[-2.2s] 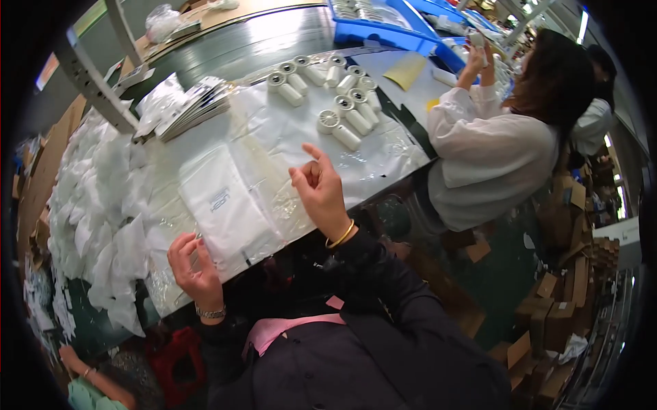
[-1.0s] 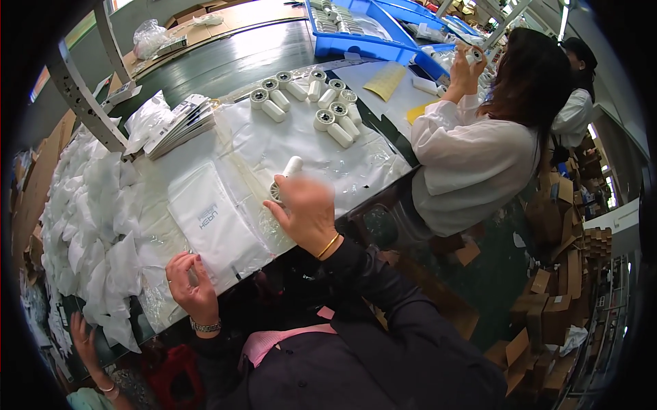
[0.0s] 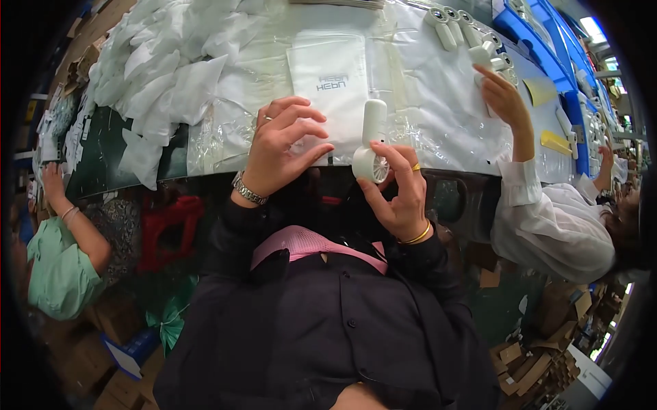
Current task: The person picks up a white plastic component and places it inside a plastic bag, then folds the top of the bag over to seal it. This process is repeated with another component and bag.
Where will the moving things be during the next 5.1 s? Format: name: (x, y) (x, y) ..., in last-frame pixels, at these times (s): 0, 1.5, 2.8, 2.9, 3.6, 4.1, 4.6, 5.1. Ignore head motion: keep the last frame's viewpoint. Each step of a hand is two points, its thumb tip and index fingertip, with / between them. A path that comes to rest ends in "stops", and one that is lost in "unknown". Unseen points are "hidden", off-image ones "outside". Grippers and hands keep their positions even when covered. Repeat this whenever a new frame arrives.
white handheld mini fan: (372, 143) (345, 146) (329, 77) (328, 78) (326, 87) (325, 88) (326, 91) (321, 96)
translucent white plastic bag: (331, 92) (334, 89) (335, 90) (334, 91) (333, 100) (332, 98) (334, 100) (329, 114)
thin clear adhesive backing strip: hidden hidden hidden hidden hidden hidden (307, 168) (418, 174)
left hand: (325, 142)/(320, 131) (331, 127)/(324, 125) (312, 138)/(304, 103) (311, 144)/(302, 109) (306, 141)/(307, 158) (307, 144)/(310, 160) (305, 146)/(307, 159) (293, 150)/(295, 164)
right hand: (367, 177)/(378, 141) (351, 174)/(351, 143) (369, 143)/(379, 124) (369, 144)/(379, 124) (331, 155)/(334, 149) (315, 161)/(320, 153) (314, 168)/(322, 162) (435, 150)/(439, 144)

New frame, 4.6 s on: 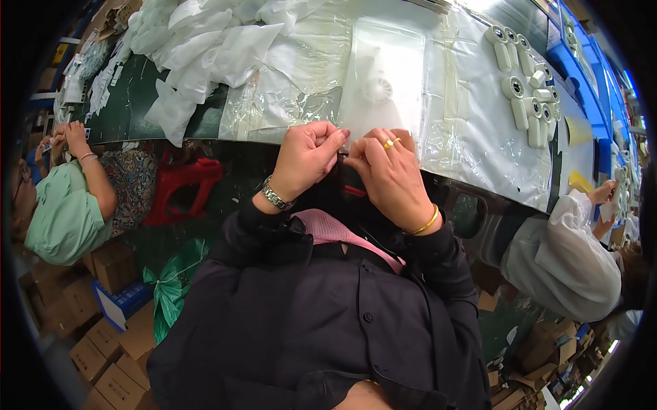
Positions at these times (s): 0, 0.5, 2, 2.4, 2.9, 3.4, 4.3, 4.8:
white handheld mini fan: (379, 82) (372, 86) (373, 83) (372, 86) (370, 91) (371, 96) (386, 102) (174, 70)
translucent white plastic bag: (383, 92) (376, 106) (376, 107) (375, 109) (375, 104) (379, 97) (391, 99) (172, 67)
thin clear adhesive backing strip: (345, 155) (452, 184) hidden hidden hidden hidden hidden hidden
left hand: (346, 132)/(345, 146) (333, 134)/(332, 148) (336, 146)/(351, 124) (334, 149)/(348, 133) (334, 137)/(341, 132) (348, 93)/(339, 102) (380, 118)/(374, 86) (187, 78)/(160, 79)
right hand: (352, 157)/(361, 152) (473, 165)/(478, 159) (472, 228)/(476, 220) (424, 178)/(424, 168) (399, 155)/(401, 148) (401, 113)/(406, 123) (401, 116)/(416, 105) (409, 115)/(418, 107)

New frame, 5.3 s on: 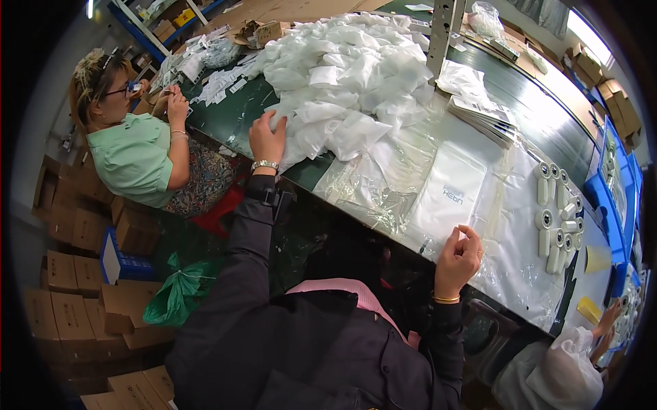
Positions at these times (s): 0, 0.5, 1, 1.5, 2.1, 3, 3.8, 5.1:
white handheld mini fan: (544, 231) (544, 231) (544, 231) (544, 231) (544, 231) (546, 223) (521, 246) (467, 242)
pile of white bagged fans: (344, 77) (344, 75) (346, 73) (344, 70) (350, 69) (342, 106) stops
left hand: (285, 120)/(272, 111) (335, 141)/(316, 98) (307, 125)/(304, 98) (304, 115)/(300, 91) (348, 128)/(361, 105) (420, 218)/(418, 214) (431, 230)/(422, 223) (416, 217)/(419, 212)
right hand: (457, 230)/(460, 227) (456, 233)/(457, 229) (454, 233)/(456, 229) (453, 233)/(454, 229) (452, 233)/(455, 229) (536, 218)/(549, 221) (512, 234)/(529, 237) (448, 261)/(472, 246)

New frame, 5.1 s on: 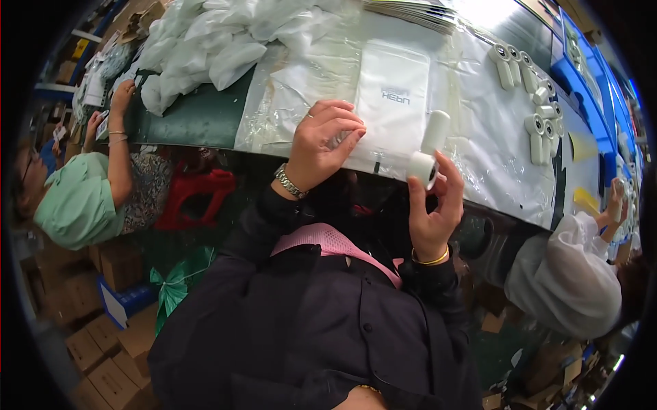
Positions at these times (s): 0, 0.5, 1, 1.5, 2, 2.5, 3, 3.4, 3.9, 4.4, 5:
white handheld mini fan: (428, 152) (414, 154) (397, 172) (393, 147) (392, 122) (399, 110) (398, 99) (392, 105) stops
translucent white plastic bag: (391, 102) (391, 102) (394, 104) (396, 104) (394, 105) (397, 110) (396, 115) (390, 121) stops
left hand: (359, 136)/(360, 129) (379, 150)/(380, 140) (378, 131)/(375, 129) (379, 136)/(384, 127) (380, 137)/(383, 131) (388, 137)/(396, 102) (360, 155)/(353, 116) (355, 149)/(354, 151) (361, 154)/(360, 167) stops
right hand: (413, 177)/(437, 153) (397, 182)/(419, 154) (395, 198)/(406, 171) (387, 175)/(403, 149) (394, 146)/(417, 126) (411, 156)/(421, 145) (416, 168)/(425, 158) (412, 173)/(416, 167) (366, 168)/(372, 163) stops

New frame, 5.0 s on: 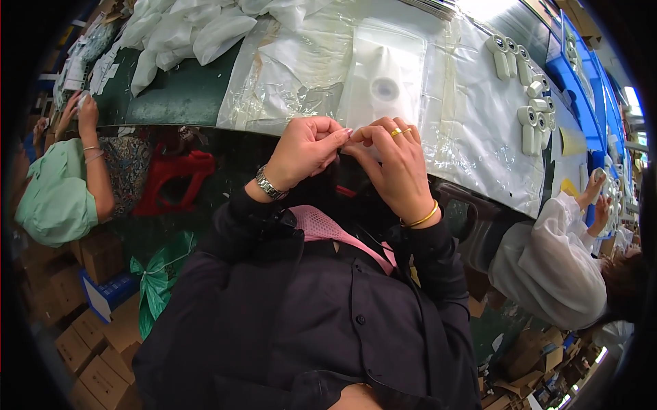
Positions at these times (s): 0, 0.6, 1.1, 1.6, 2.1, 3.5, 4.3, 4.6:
white handheld mini fan: (386, 81) (384, 81) (383, 81) (383, 82) (383, 83) (375, 86) (371, 91) (371, 91)
translucent white plastic bag: (385, 92) (385, 90) (383, 92) (383, 91) (384, 92) (375, 102) (369, 109) (369, 109)
thin clear adhesive backing strip: hidden hidden hidden hidden (348, 150) (451, 190) hidden hidden
left hand: (348, 131)/(346, 144) (350, 130)/(345, 145) (348, 129)/(345, 145) (347, 128)/(345, 144) (350, 133)/(346, 146) (334, 134)/(327, 149) (298, 134)/(299, 127) (311, 145)/(331, 131)
right hand: (355, 146)/(365, 142) (353, 146)/(362, 139) (352, 146)/(362, 140) (350, 148)/(359, 143) (352, 153)/(358, 147) (488, 194)/(478, 190) (450, 189)/(459, 188) (419, 168)/(422, 159)

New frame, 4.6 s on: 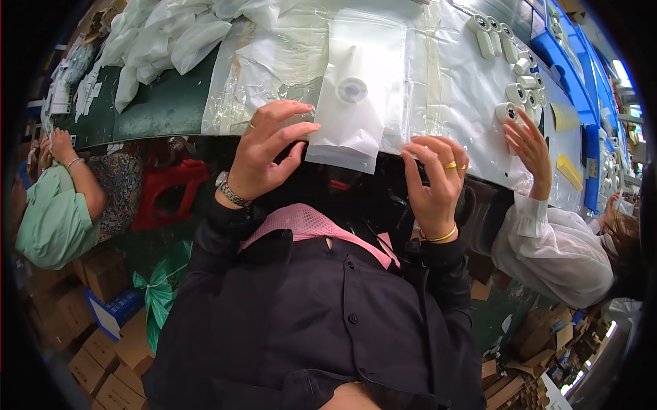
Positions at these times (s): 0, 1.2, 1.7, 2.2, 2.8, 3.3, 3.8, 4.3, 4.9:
white handheld mini fan: (352, 82) (349, 88) (353, 83) (348, 94) (360, 89) (256, 54) (170, 85) (150, 97) (150, 97)
translucent white plastic bag: (352, 100) (362, 100) (367, 85) (358, 91) (366, 86) (257, 50) (171, 82) (151, 95) (151, 95)
left hand: (297, 142)/(315, 126) (329, 125)/(329, 119) (337, 86)/(327, 92) (326, 89)/(318, 96) (359, 111)/(353, 80) (262, 77)/(239, 57) (175, 100)/(158, 93) (166, 97)/(152, 83) (296, 91)/(293, 91)
right hand: (409, 156)/(411, 146) (381, 132)/(385, 126) (389, 101)/(393, 111) (370, 106)/(378, 122) (375, 104)/(383, 100) (390, 105)/(399, 97) (387, 104)/(393, 98) (390, 109)/(397, 102) (494, 114)/(504, 115)

